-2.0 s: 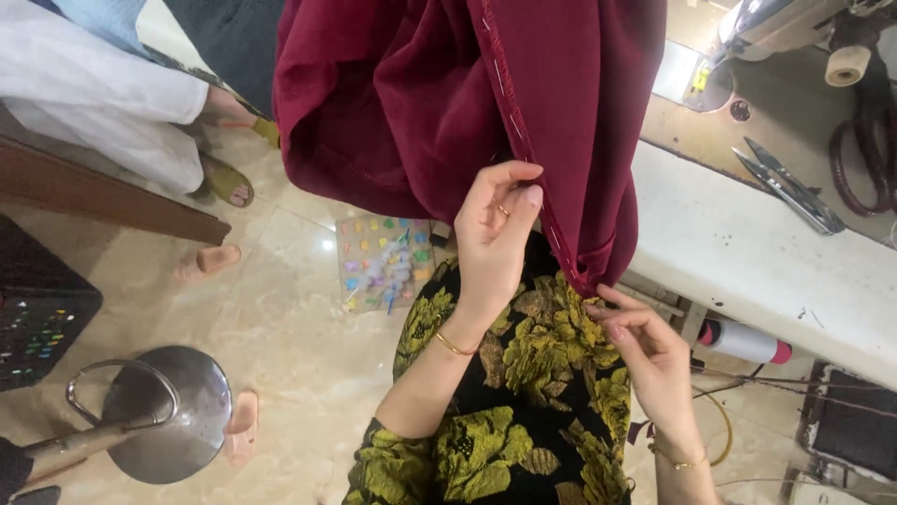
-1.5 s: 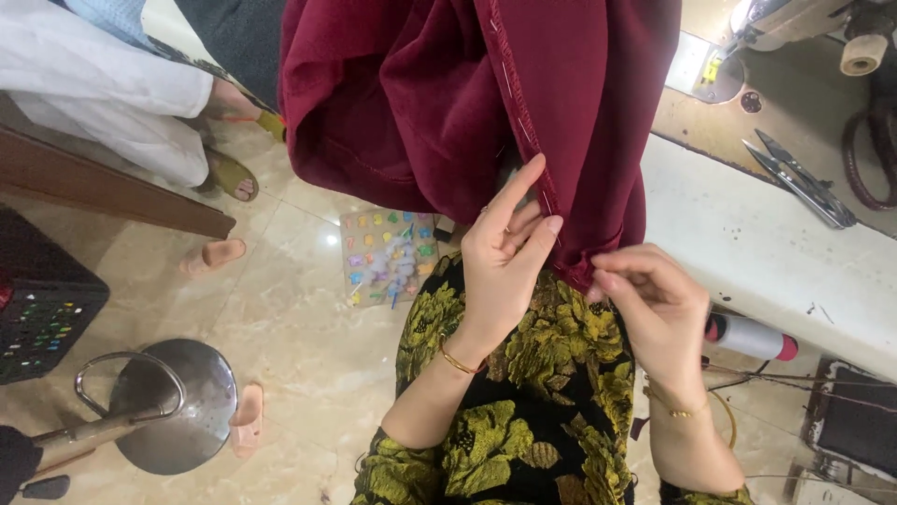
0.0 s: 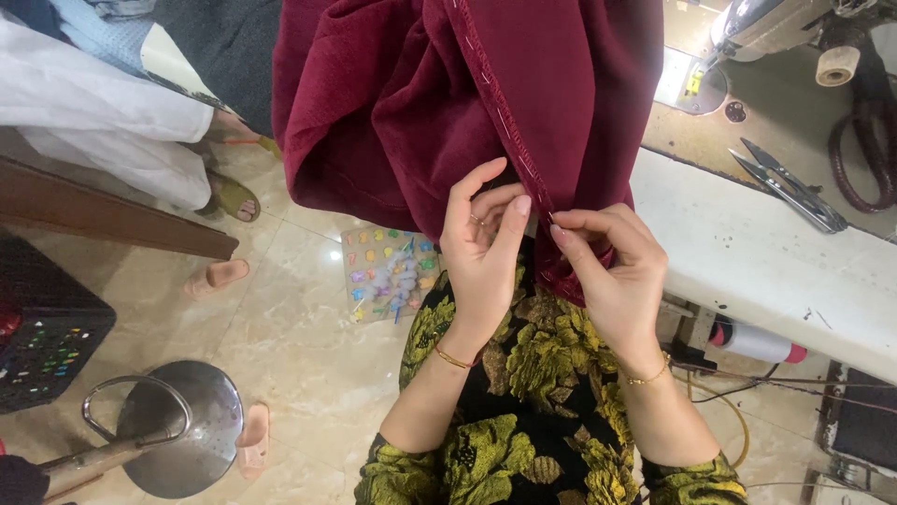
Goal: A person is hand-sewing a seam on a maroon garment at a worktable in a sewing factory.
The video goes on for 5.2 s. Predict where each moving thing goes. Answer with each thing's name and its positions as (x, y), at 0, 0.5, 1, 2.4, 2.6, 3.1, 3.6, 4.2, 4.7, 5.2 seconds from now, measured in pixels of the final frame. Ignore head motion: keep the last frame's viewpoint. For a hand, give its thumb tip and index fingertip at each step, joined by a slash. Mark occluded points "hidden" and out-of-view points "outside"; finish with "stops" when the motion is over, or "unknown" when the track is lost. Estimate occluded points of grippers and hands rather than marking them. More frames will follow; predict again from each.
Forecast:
sewing needle with thread: (551, 220) (546, 214) (548, 216) (585, 225) (854, 206) (672, 218) (693, 205) (736, 217) (577, 212) (565, 230)
left hand: (531, 200)/(503, 160) (535, 204)/(500, 166) (541, 206)/(500, 175) (555, 223)/(530, 227) (533, 219)/(502, 217) (540, 215)/(510, 215) (546, 212)/(553, 199) (525, 212)/(533, 190) (542, 216)/(546, 195) (546, 218)/(551, 198)
right hand: (554, 227)/(558, 217) (553, 221)/(553, 211) (556, 224)/(555, 215) (620, 204)/(606, 215) (836, 222)/(829, 202) (675, 215)/(673, 216) (697, 205)/(688, 206) (743, 221)/(743, 206) (586, 205)/(583, 210) (570, 226)/(576, 222)

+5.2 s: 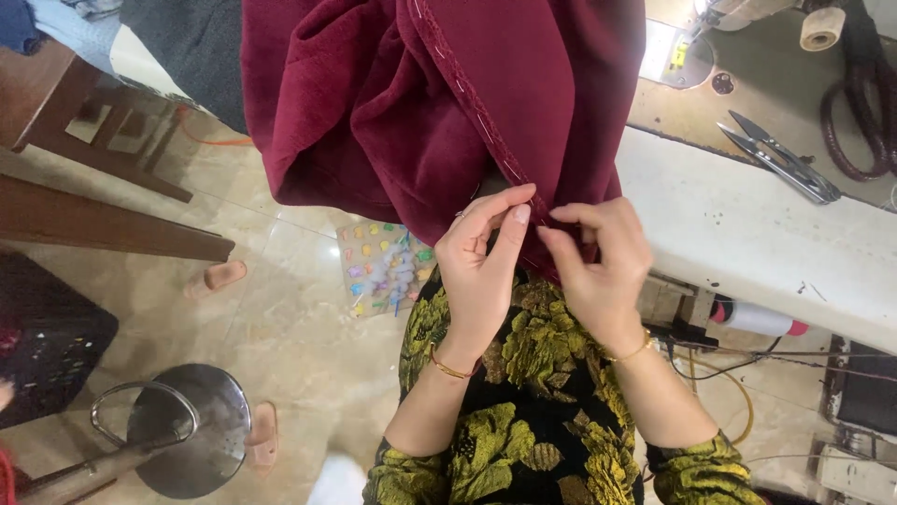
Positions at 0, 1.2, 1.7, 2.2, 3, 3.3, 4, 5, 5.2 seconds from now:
sewing needle with thread: (548, 219) (579, 240) (565, 218) (583, 232) (612, 229) (599, 203) (778, 191) (538, 225) (526, 217)
left hand: (526, 207)/(530, 187) (523, 209)/(527, 196) (518, 209)/(520, 192) (543, 213)/(548, 188) (575, 227)/(557, 214) (502, 233)/(491, 198) (513, 211)/(516, 188) (509, 216)/(493, 177) (509, 213)/(488, 174)
right hand: (552, 214)/(559, 209) (581, 244)/(576, 233) (565, 224)/(571, 209) (587, 235)/(587, 234) (628, 237)/(615, 224) (615, 209)/(603, 186) (791, 180)/(776, 188) (553, 226)/(541, 218) (542, 222)/(535, 212)

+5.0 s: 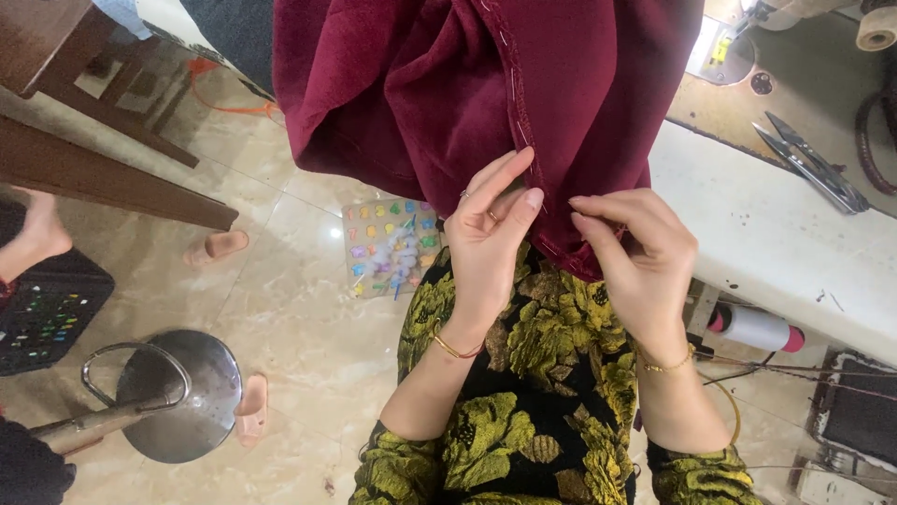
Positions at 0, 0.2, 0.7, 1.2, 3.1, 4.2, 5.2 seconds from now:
sewing needle with thread: (569, 208) (557, 199) (557, 199) (558, 202) hidden (577, 228) (569, 227)
left hand: (541, 196)/(527, 155) (541, 193)/(523, 152) (544, 196)/(526, 155) (544, 201)/(530, 159) (550, 201)/(533, 161) (563, 210)/(545, 163) (561, 218)/(544, 165)
right hand: (584, 210)/(574, 200) (572, 206)/(568, 194) (574, 205)/(567, 193) (573, 205)/(568, 196) outside (596, 228)/(587, 224) (572, 229)/(579, 221)

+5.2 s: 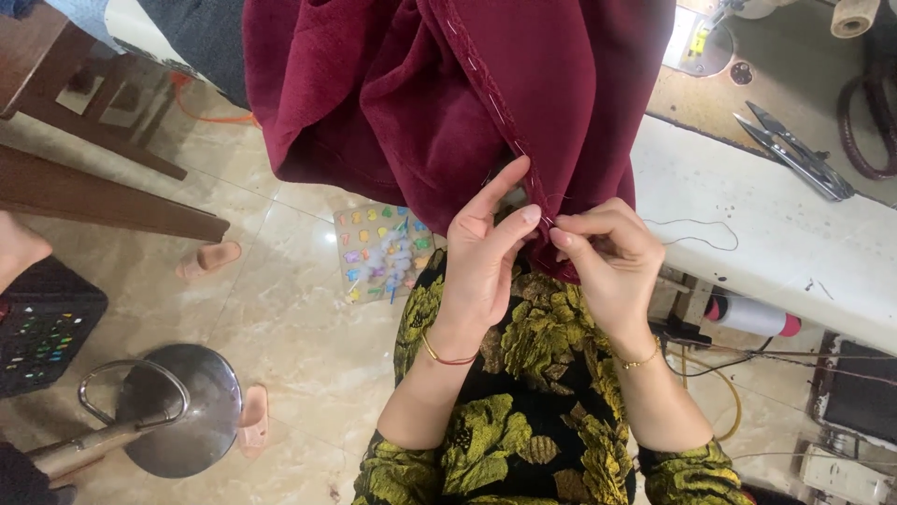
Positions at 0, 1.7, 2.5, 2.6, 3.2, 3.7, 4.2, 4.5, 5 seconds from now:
sewing needle with thread: (551, 224) hidden (675, 202) (697, 195) (579, 225) (555, 218) (578, 193) (593, 189) (536, 221)
left hand: (541, 216)/(522, 162) (514, 203)/(493, 158) (517, 208)/(506, 168) (520, 207)/(509, 168) (527, 217)/(513, 174) (528, 216)/(504, 166) (523, 220)/(511, 184) stops
right hand: (554, 226)/(560, 218) outside (675, 197)/(668, 199) (702, 185)/(700, 193) (601, 222)/(589, 220) (570, 223)/(563, 212) (585, 190)/(579, 179) (595, 190)/(594, 179) (551, 225)/(544, 213)

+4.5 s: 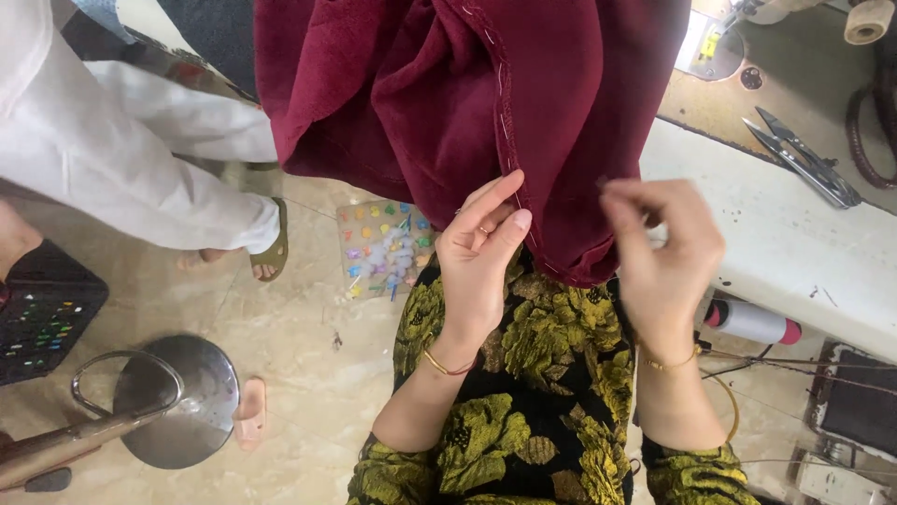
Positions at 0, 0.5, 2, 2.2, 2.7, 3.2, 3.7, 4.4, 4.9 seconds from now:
sewing needle with thread: (603, 189) (545, 219) (553, 221) (546, 220) (546, 228) (547, 235) stops
left hand: (527, 216)/(515, 177) (533, 218)/(519, 180) (546, 225)/(539, 189) (549, 225)/(549, 191) (519, 214)/(507, 178) (523, 211)/(506, 172) (535, 225)/(524, 175) (540, 228)/(526, 179) (543, 237)/(528, 183)
right hand: (605, 190)/(605, 179) (559, 224)/(553, 212) (562, 227)/(570, 208) (557, 221)/(553, 216) unknown

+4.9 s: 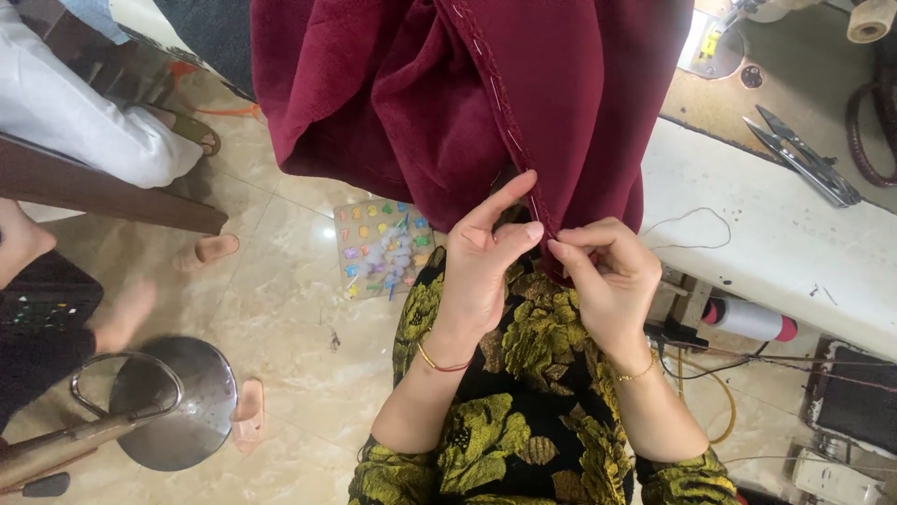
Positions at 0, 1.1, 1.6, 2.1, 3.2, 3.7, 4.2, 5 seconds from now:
left hand: (543, 234)/(527, 180) (520, 217)/(505, 171) (506, 213)/(500, 173) (521, 215)/(530, 197) (539, 234)/(527, 193) (539, 235)/(525, 193) (543, 240)/(533, 194) (551, 239)/(553, 202)

